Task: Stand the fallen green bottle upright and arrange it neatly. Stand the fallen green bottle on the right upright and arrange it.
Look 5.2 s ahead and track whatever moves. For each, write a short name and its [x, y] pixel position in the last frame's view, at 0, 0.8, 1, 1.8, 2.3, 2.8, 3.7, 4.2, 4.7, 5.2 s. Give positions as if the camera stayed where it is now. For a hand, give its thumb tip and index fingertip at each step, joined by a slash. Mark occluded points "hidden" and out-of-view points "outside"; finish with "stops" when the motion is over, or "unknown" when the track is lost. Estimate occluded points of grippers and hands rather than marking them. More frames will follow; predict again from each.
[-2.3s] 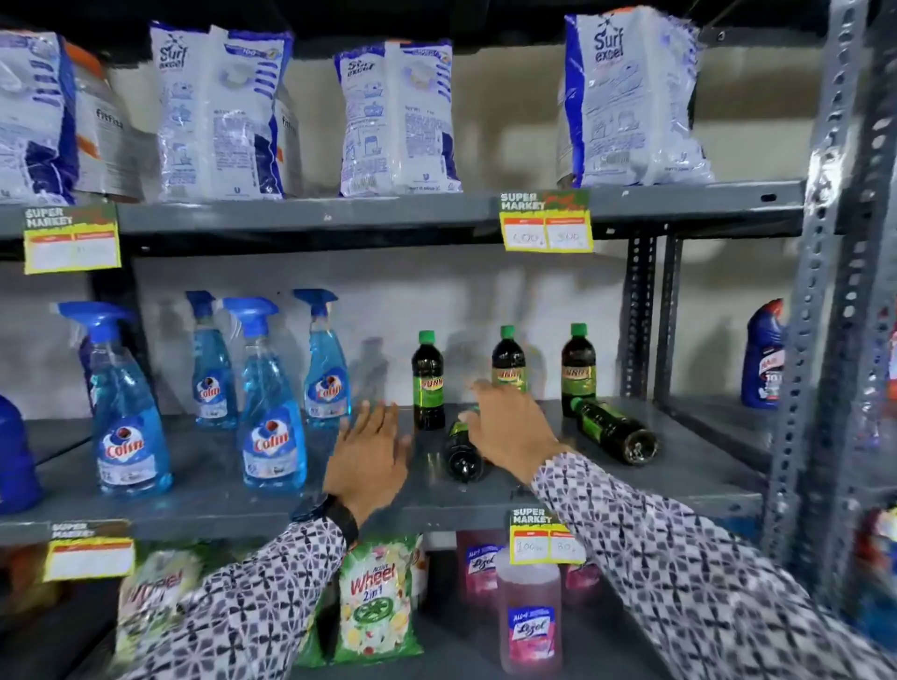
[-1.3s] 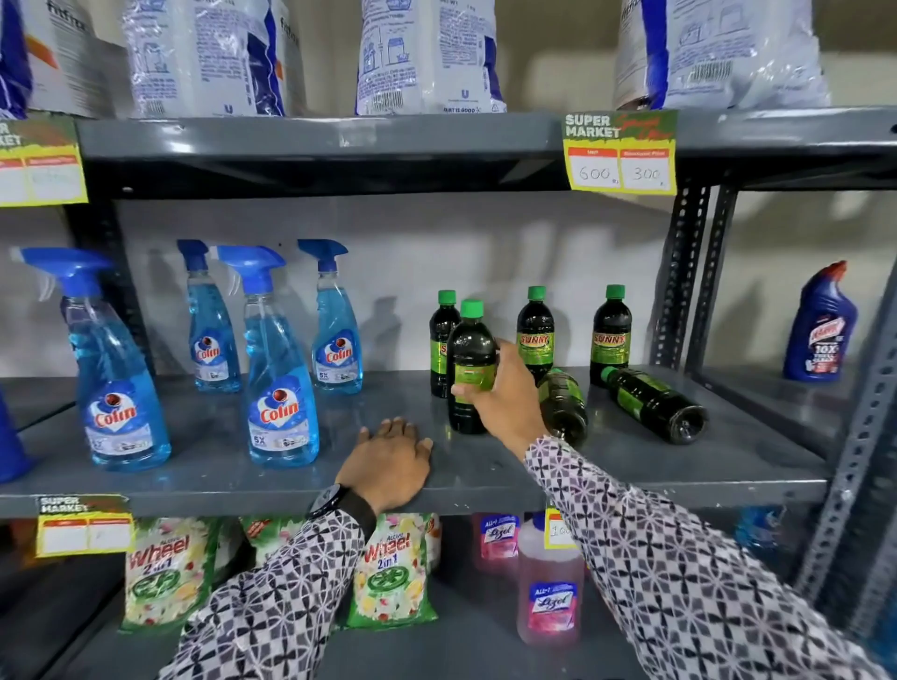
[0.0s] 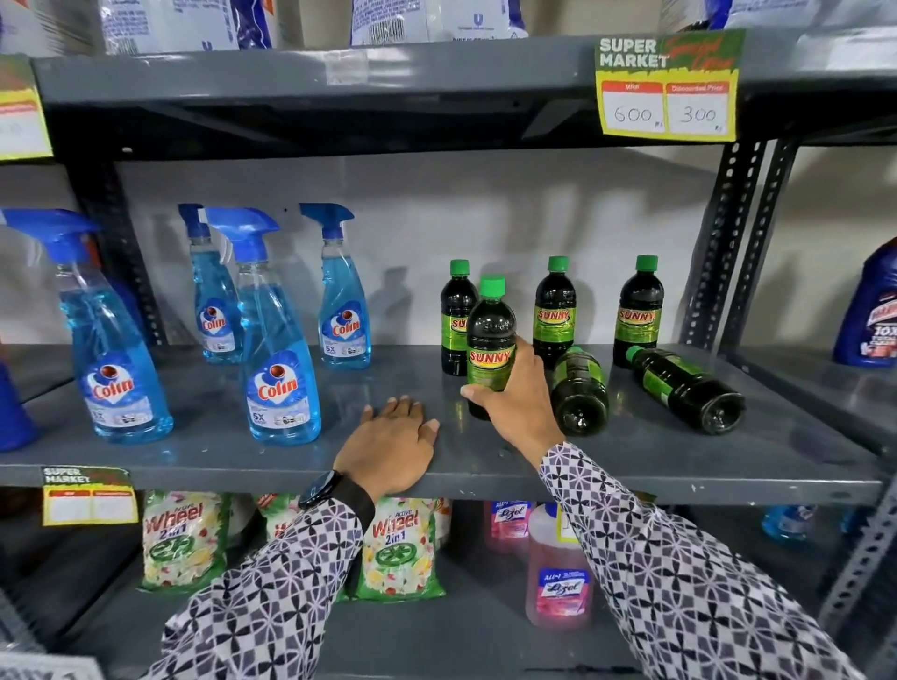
dark green Sunny bottle: [491, 352] [484, 375] [489, 382] [487, 389] stops
dark green Sunny bottle: [579, 390] [579, 390] [579, 390] [579, 390] [585, 406] [596, 358] [595, 355] [592, 355] [587, 353] [582, 382]
left hand: [431, 421]/[418, 400] [429, 423]/[417, 405] [428, 424]/[417, 416] [424, 426]/[417, 417] [427, 427]/[422, 419] [421, 430]/[421, 416] [424, 433]/[422, 411] [420, 430]/[421, 408] [419, 435]/[425, 411] [419, 439]/[423, 411]
right hand: [462, 392]/[503, 339] [462, 426]/[497, 378] [465, 439]/[498, 382] [564, 381]/[589, 340] [553, 377]/[578, 386] [572, 382]/[603, 353] [573, 400]/[592, 350] [565, 399]/[592, 359] [564, 403]/[588, 354] [573, 452]/[569, 391]

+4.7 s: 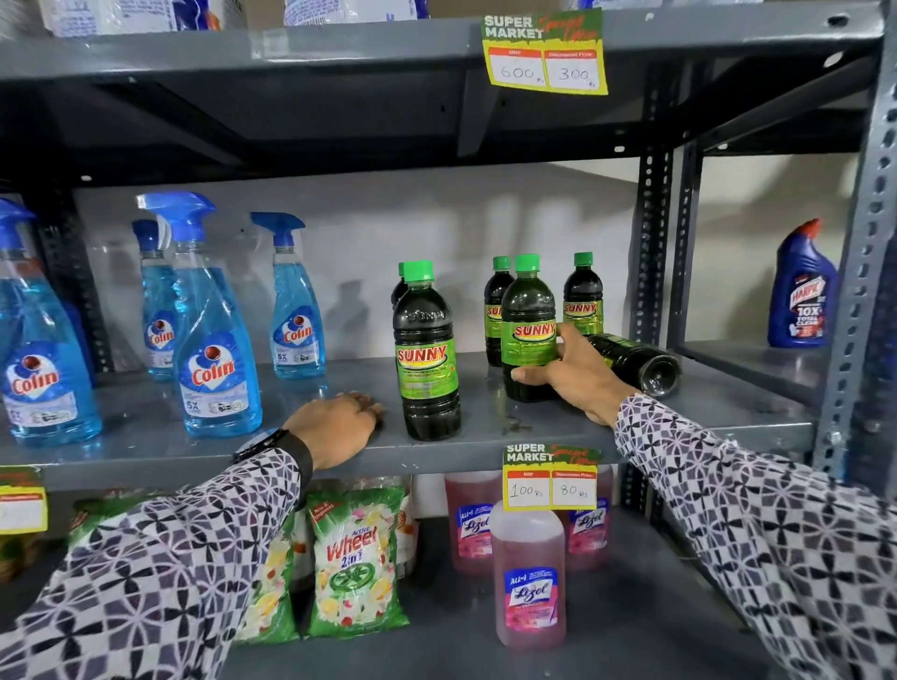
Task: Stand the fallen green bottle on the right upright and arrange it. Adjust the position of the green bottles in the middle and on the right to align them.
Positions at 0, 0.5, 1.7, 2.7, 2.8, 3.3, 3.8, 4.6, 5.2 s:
dark green Sunny bottle: [426, 356] [426, 356] [426, 356] [426, 356] [426, 356] [426, 356] [426, 356] [426, 356] [387, 354]
dark green Sunny bottle: [528, 332] [521, 351] stops
dark green Sunny bottle: [636, 363] [636, 363] [613, 362] [599, 329] [597, 330] [600, 329] [627, 343] stops
left hand: [364, 420]/[373, 401] [365, 424]/[372, 402] [366, 411]/[373, 398] [363, 425]/[370, 401] [363, 425]/[369, 399] [362, 419]/[367, 398] [363, 417]/[367, 395] [383, 380]/[381, 357] [371, 396]/[368, 345]
right hand: [509, 379]/[531, 335] [516, 417]/[511, 363] [596, 359]/[630, 365] [599, 373]/[598, 334] [583, 372]/[596, 335] [577, 373]/[610, 324] [602, 395]/[636, 344] [542, 395]/[545, 364] [389, 414]/[416, 361]

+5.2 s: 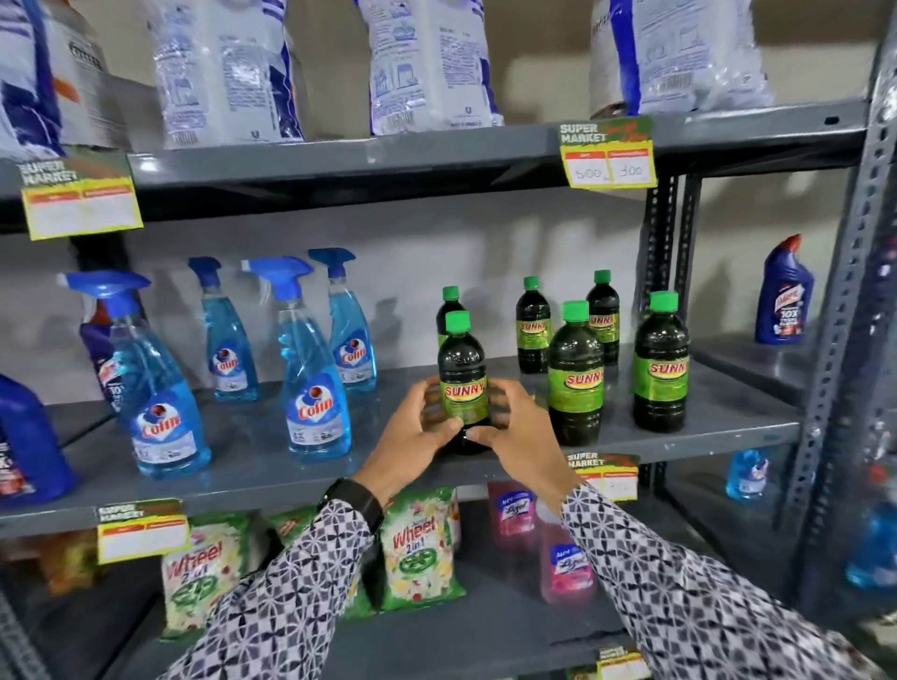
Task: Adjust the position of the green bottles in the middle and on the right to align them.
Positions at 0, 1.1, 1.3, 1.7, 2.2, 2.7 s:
dark green Sunny bottle: [662, 366] [662, 366] [662, 366] [662, 366] [662, 366] [693, 364]
left hand: [459, 425]/[450, 381] [574, 417]/[560, 375] [583, 418]/[562, 377] [580, 402]/[570, 379] [668, 392]/[649, 367] [692, 398]/[674, 375]
right hand: [471, 437]/[486, 389] [597, 425]/[604, 378] [606, 430]/[607, 386] [661, 421]/[661, 391] [680, 401]/[685, 361] [708, 407]/[710, 364]

